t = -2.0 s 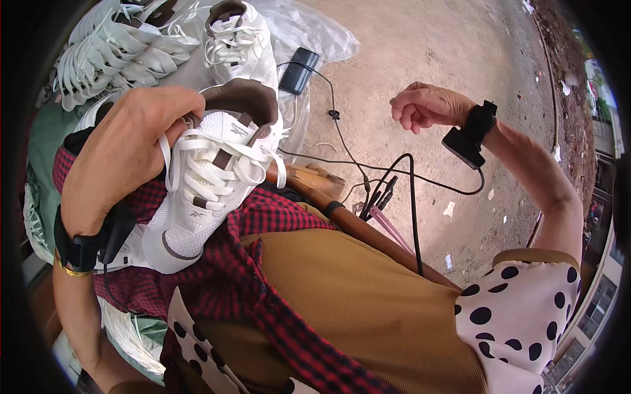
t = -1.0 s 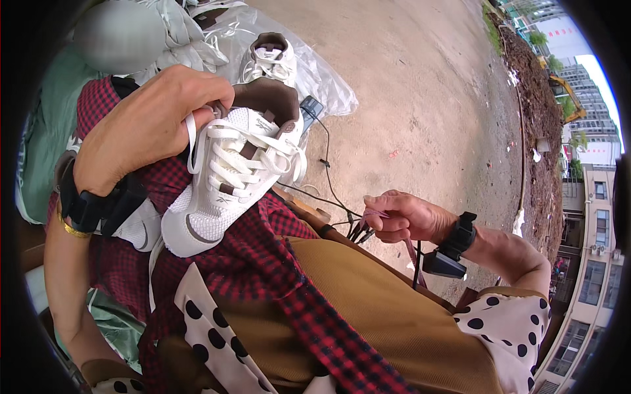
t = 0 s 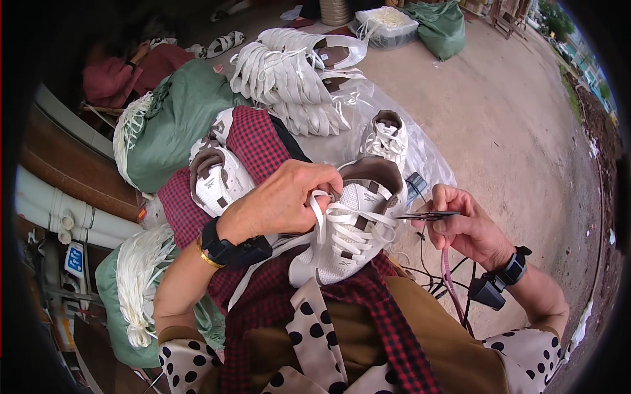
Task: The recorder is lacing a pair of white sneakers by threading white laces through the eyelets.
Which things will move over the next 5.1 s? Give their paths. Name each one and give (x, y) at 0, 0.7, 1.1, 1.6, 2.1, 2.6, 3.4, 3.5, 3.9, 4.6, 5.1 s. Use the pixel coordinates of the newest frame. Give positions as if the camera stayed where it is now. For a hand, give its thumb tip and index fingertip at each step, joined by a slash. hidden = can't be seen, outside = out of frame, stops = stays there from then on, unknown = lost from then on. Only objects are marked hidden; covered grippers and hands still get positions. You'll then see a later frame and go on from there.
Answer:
white laced sneaker upper: (352, 222) (344, 232) (342, 239) (343, 239) (340, 237) (344, 237) (345, 237) (345, 237) (344, 237) (345, 236) (340, 217)
white shoelace: (350, 223) (344, 235) (341, 239) (334, 241) (332, 243) (337, 251) (341, 250) (341, 250) (340, 250) (342, 249) (338, 238)
black thread snips with pink cord: (432, 216) (373, 207) (349, 213) (345, 227) (351, 232) (349, 235) (351, 235) (351, 234) (352, 234) (356, 236) (422, 196)
left hand: (323, 195)/(334, 186) (323, 212)/(328, 202) (319, 222)/(326, 210) (325, 209)/(327, 204) (329, 199)/(319, 219) (335, 207)/(335, 220) (334, 205)/(340, 219) (334, 206)/(340, 220) (334, 205)/(340, 219) (338, 206)/(341, 220) (304, 194)/(309, 210)
right hand: (438, 215)/(444, 209) (377, 212)/(363, 208) (363, 225)/(353, 220) (354, 242)/(349, 220) (366, 245)/(355, 227) (358, 247)/(349, 221) (360, 248)/(350, 221) (361, 248)/(350, 221) (359, 247)/(350, 221) (363, 247)/(351, 224) (422, 192)/(414, 195)

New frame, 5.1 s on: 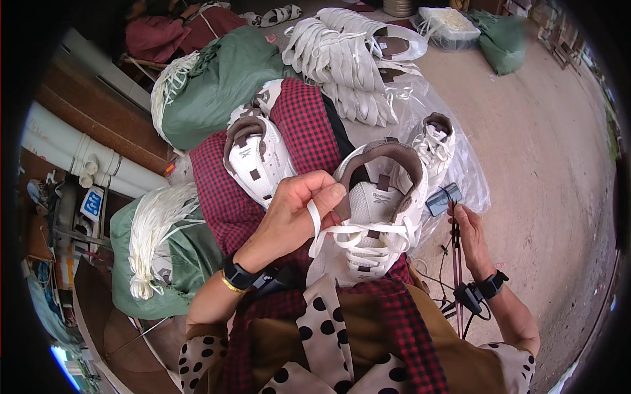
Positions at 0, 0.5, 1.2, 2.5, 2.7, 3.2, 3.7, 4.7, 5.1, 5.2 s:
white laced sneaker upper: (371, 217) (307, 203) (296, 207) (301, 206) (300, 207) (301, 203) (298, 207) (301, 207) (303, 199) (301, 207)
white shoelace: (365, 238) (309, 207) (288, 209) (300, 211) (301, 212) (295, 205) (295, 210) (302, 221) (297, 215) (293, 219)
left hand: (339, 186)/(340, 203) (267, 163)/(276, 184) (242, 170)/(266, 163) (292, 192)/(282, 182) (294, 192)/(286, 183) (261, 177)/(259, 175) (274, 188)/(269, 181) (270, 196)/(267, 191) (274, 192)/(274, 173) (273, 195)/(275, 176)
right hand: (455, 206)/(446, 206) (346, 173)/(339, 152) (297, 200)/(289, 163) (302, 190)/(299, 184) (307, 190)/(303, 185) (309, 171)/(303, 159) (306, 179)/(300, 169) (293, 190)/(282, 179) (295, 191)/(286, 181) (293, 196)/(285, 186)

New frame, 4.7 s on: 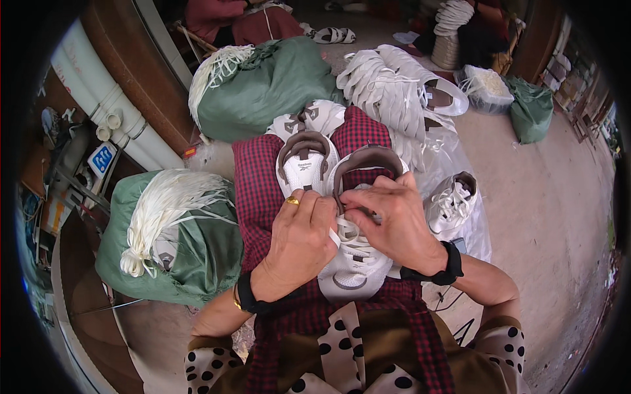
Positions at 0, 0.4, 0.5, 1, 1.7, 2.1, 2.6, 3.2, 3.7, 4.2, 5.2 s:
white laced sneaker upper: (359, 231) (361, 224) (355, 231) (370, 227) (311, 198) (299, 183) (310, 201) (322, 200) (323, 200) (320, 200) (277, 120)
white shoelace: (355, 244) (351, 237) (344, 240) (368, 230) (313, 195) (298, 192) (295, 213) (312, 214) (316, 212) (316, 211) (280, 96)
left hand: (329, 213)/(330, 208) (335, 210)/(341, 193) (332, 212)/(338, 196) (347, 208)/(346, 193) (271, 197)/(265, 180) (259, 201)/(260, 185) (279, 179)/(282, 169) (297, 187)/(301, 200) (300, 180)/(308, 177) (283, 163)/(283, 165) (220, 84)/(240, 71)
right hand: (355, 214)/(349, 201) (354, 215)/(349, 203) (351, 220)/(345, 208) (385, 187)/(384, 181) (384, 155)/(377, 138) (335, 161)/(332, 139) (337, 187)/(317, 171) (344, 144)/(325, 157) (349, 159)/(329, 167) (350, 161)/(329, 168) (336, 69)/(311, 80)

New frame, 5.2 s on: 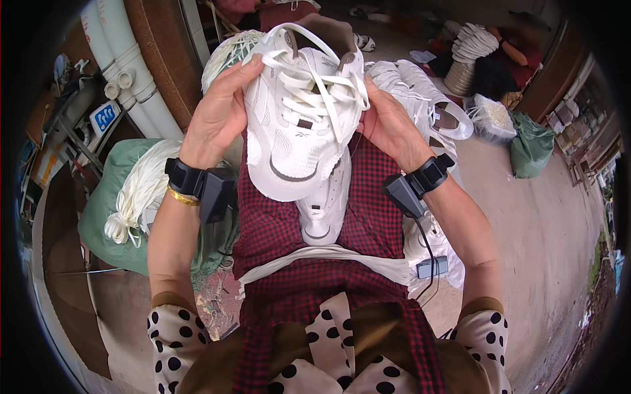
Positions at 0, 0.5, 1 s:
white laced sneaker upper: (301, 110) (282, 116) (147, 145)
white shoelace: (308, 89) (282, 96) (137, 145)
white unlaced sneaker upper: (323, 202) (323, 202) (317, 185)
left hand: (255, 63)/(275, 56) (227, 82)/(244, 74) (91, 154)/(97, 133)
right hand: (365, 75)/(338, 81) (339, 93)/(321, 105) (320, 137)/(327, 134)

